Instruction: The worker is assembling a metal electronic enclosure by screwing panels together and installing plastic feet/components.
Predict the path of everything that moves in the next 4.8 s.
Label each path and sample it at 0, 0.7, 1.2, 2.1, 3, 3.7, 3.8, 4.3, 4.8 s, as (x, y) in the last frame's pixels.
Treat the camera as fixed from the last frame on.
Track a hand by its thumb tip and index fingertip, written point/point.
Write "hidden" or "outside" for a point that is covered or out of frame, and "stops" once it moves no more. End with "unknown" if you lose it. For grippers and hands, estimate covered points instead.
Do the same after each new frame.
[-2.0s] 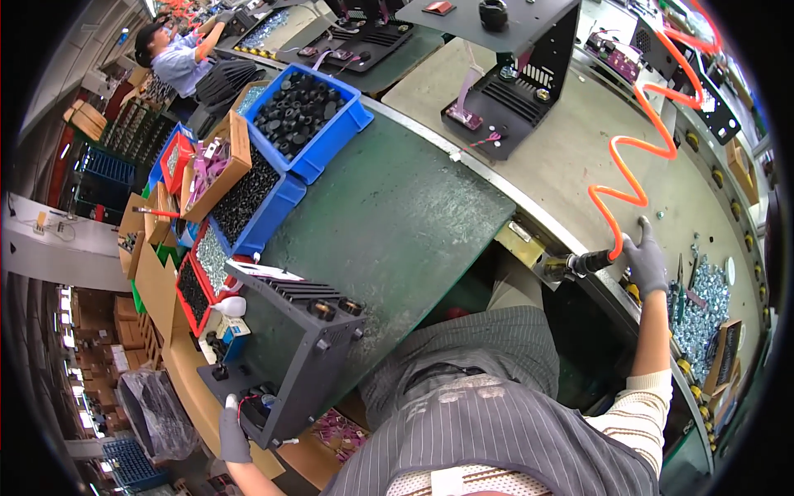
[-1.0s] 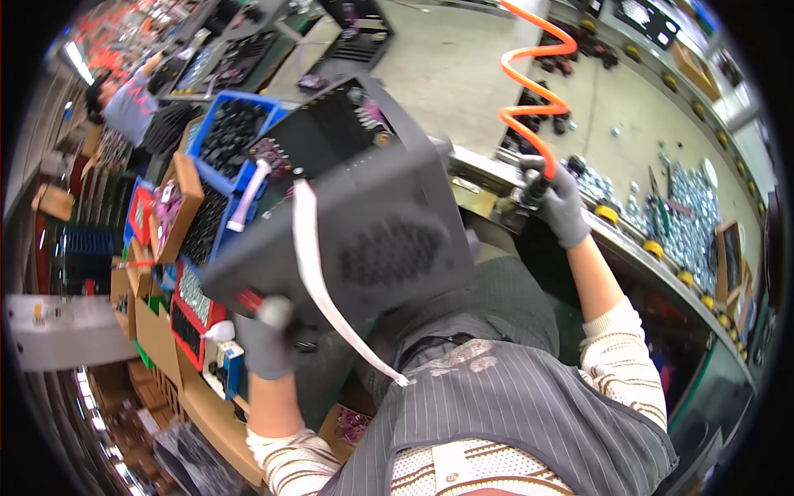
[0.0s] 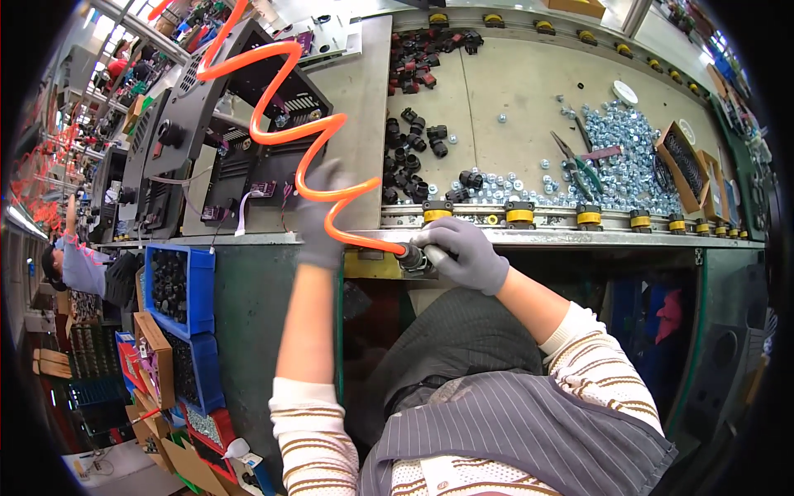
assembled black metal enclosure: (230, 143) (197, 152) (164, 179) (128, 223) stops
gray conveyor pallet board: (333, 130) (292, 147) (227, 147) hidden hidden (191, 164) stops
vented gray metal chassis shell: hidden hidden hidden (732, 358) (748, 341) (702, 299) (692, 272) (170, 292) (206, 449)
vented gray metal chassis shell: hidden hidden hidden (730, 366) (744, 347) (688, 308) (676, 286) (360, 384) (317, 373)
left hand: (348, 179)/(342, 164) (334, 197)/(311, 162) (246, 219)/(223, 205) (330, 254)/(316, 218) (327, 250)/(313, 215) (353, 246)/(334, 213) (343, 251)/(321, 217) (276, 375)/(300, 341) (207, 459)/(198, 451)
right hand: (433, 251)/(423, 241) (436, 252)/(423, 242) (441, 255)/(427, 246) (571, 201)/(572, 183) (739, 301)/(746, 307) (730, 291)/(723, 277) (724, 276)/(710, 251) (456, 379)/(400, 367) (363, 329)/(335, 312)

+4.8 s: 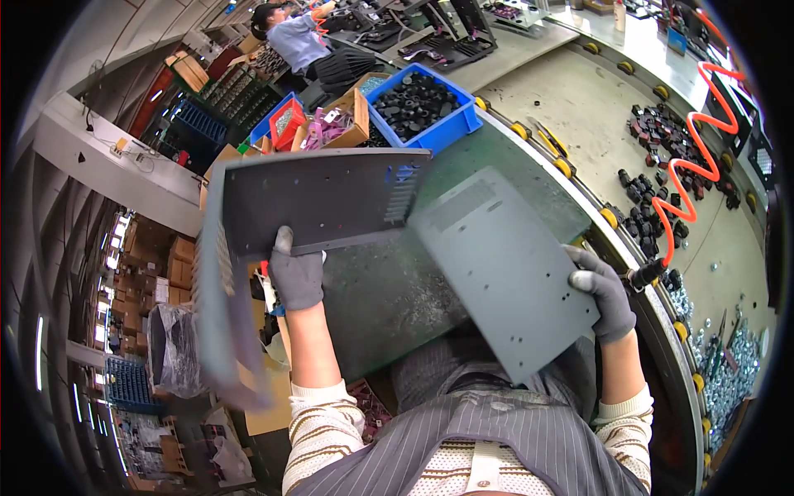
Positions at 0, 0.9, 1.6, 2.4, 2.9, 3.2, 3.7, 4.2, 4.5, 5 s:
vented gray metal chassis shell: (292, 223) (449, 270) (457, 267) stops
vented gray metal chassis shell: (502, 273) (506, 224) (502, 217) stops
handful of black plastic feet: hidden hidden hidden (431, 120) (430, 120) (436, 114) (435, 97) (439, 234) (438, 250) (444, 250)
left hand: (301, 228)/(298, 215) (462, 351)/(461, 319) (475, 346)/(479, 322) (482, 355)/(485, 328) (483, 355)/(484, 326) (479, 359)/(486, 329) (482, 342)/(484, 320) (469, 338)/(457, 294) (456, 277)/(422, 219) (453, 264)/(447, 234)
right hand: (583, 280)/(561, 251) (548, 240)/(558, 213) (418, 134)/(441, 99) (428, 135)/(440, 109) (426, 133)/(438, 112) (428, 130)/(439, 113) (427, 108)/(426, 93) (451, 250)/(437, 238) (451, 264)/(438, 220) (499, 256)/(500, 235)

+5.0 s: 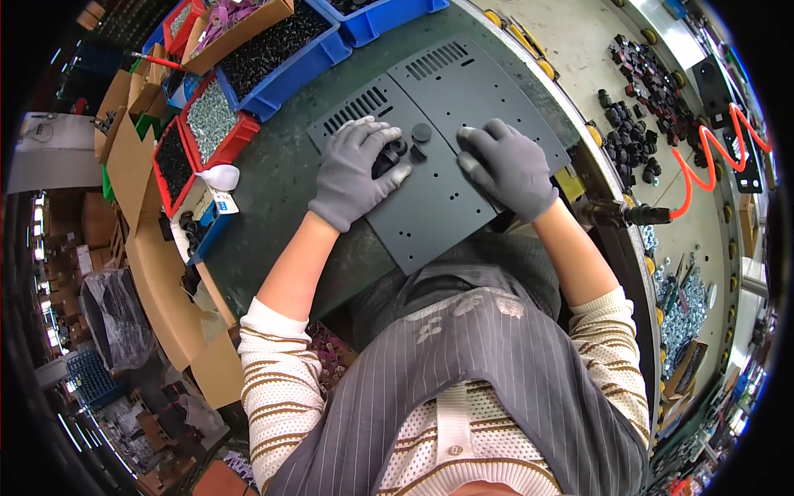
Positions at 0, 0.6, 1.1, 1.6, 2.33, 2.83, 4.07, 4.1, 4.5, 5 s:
pneumatic screwdriver with orange hose: (627, 215) (627, 215) (627, 215) (627, 215) (627, 215) (620, 208) (726, 265) (724, 273) (605, 293) (591, 397)
handful of black plastic feet: (395, 151) (376, 154) stops
round black plastic foot: (466, 141) (459, 140) (467, 146) (416, 15) hidden hidden hidden hidden hidden hidden
handful of small silver screws: hidden hidden hidden hidden (214, 120) (209, 124) (208, 145) (215, 150) (314, 201) (395, 229)
left hand: (407, 169)/(399, 131) (364, 177)/(329, 127) (345, 248)/(338, 217) (346, 238)/(341, 216) (220, 116)/(214, 103) (218, 124)/(221, 121) (190, 131)/(197, 108) (202, 133)/(210, 110) (304, 171)/(317, 159) (396, 194)/(420, 186)
right hand: (469, 162)/(470, 135) (455, 133)/(466, 125) (451, 118)/(433, 112) (416, 38)/(410, 29) (541, 241)/(532, 242) (600, 224)/(613, 199) (717, 243)/(707, 175) (728, 250)/(702, 165) (541, 215)/(534, 150) (514, 199)/(543, 135)

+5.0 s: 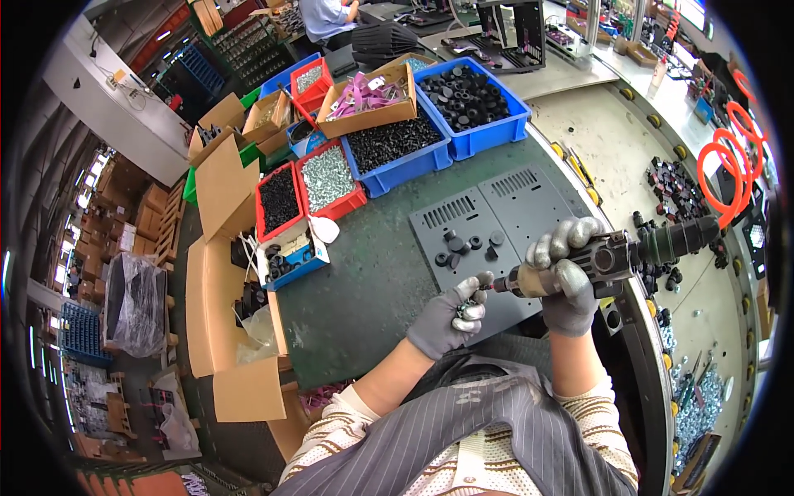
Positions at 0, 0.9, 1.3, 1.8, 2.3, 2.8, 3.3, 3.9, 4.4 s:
pneumatic screwdriver with orange hose: (595, 260) (615, 270) (600, 284) (584, 229) (545, 185) (486, 153) (412, 174) (395, 144) (527, 199)
round black plastic foot: hidden hidden hidden hidden (451, 231) (412, 209) (425, 229) (420, 223) (422, 221)
handful of small silver screws: (464, 309) (472, 315) (475, 319) (441, 310) hidden hidden hidden hidden (397, 268)
left hand: (471, 281)/(489, 278) (477, 293)/(498, 293) (482, 295)/(498, 301) (442, 280)/(467, 295) (456, 229)/(451, 225) (419, 213)/(413, 198) (435, 232)/(428, 218) (430, 228)/(427, 220) (397, 246)/(409, 237)
right hand: (563, 272)/(582, 236) (598, 283)/(601, 248) (575, 316)/(567, 258) (613, 207)/(574, 183) (542, 179)/(518, 166) (469, 128)/(465, 118) (393, 165)/(401, 158) (385, 174)/(390, 157) (500, 224)/(497, 191)

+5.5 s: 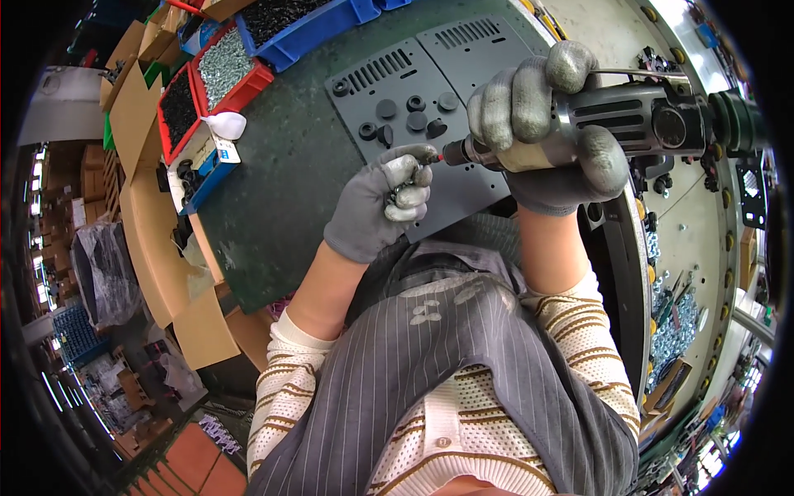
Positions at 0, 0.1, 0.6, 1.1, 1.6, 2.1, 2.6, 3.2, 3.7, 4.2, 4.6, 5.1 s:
pneumatic screwdriver with orange hose: (608, 124) (600, 109) (586, 65) outside outside outside (609, 107) (643, 165) (624, 143) (576, 24) outside outside
round black plastic foot: (386, 109) (386, 109) (378, 94) (405, 54) stops
round black plastic foot: (416, 104) (416, 104) (416, 104) (416, 104) (416, 104) (416, 104) (416, 104) (416, 104) (416, 104) (417, 60) (440, 46) (436, 43)
handful of small silver screws: (399, 192) (402, 197) hidden hidden hidden (366, 56) (380, 171) (429, 183) (427, 171) (396, 127) (375, 101) (355, 77)
left hand: (401, 159)/(430, 148) (405, 162)/(441, 157) (389, 85)/(377, 81) (417, 64)/(408, 51) (419, 67)/(412, 59) (377, 37)/(386, 34) (379, 124)/(398, 160) (431, 131)/(439, 175) (454, 129)/(453, 167) (418, 70)/(413, 54) (440, 51)/(430, 41) (358, 49)/(372, 42)
right hand: (610, 156)/(565, 73) (629, 124)/(578, 56) (592, 62)/(566, 32) outside outside outside (600, 114)/(574, 51) (624, 170)/(636, 109) (646, 154)/(624, 90) outside outside outside

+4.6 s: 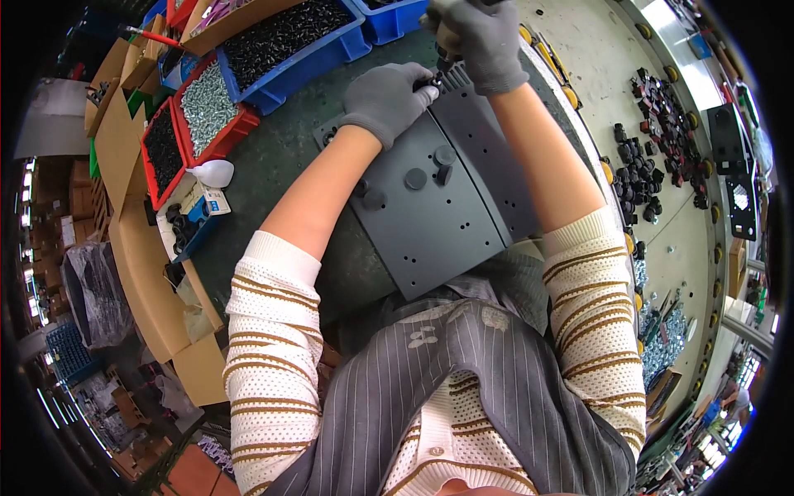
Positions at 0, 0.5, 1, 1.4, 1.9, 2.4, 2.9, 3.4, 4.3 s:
pneumatic screwdriver with orange hose: (459, 25) outside (564, 46) (641, 253) (643, 219) (626, 181) (623, 133) (604, 70) outside
round black plastic foot: (442, 176) (442, 176) (442, 176) (442, 176) (442, 176) (431, 151) (436, 150) (449, 119) (499, 63)
handful of small silver screws: (368, 154) (345, 122) (321, 220) (406, 232) (436, 259) hidden hidden hidden hidden
left hand: (434, 89)/(423, 76) (348, 93)/(362, 81) (321, 186)/(342, 170) (411, 195)/(436, 189) (459, 234)/(479, 224) (442, 143)/(434, 137) (449, 153)/(435, 139) (449, 125)/(445, 105) (449, 33)/(446, 27)
right hand: outside (402, 24)/(411, 11) (510, 62)/(510, 9) (595, 271)/(603, 190) (663, 225)/(639, 181) (639, 177)/(629, 141) (636, 135)/(618, 94) (637, 49)/(624, 31) outside

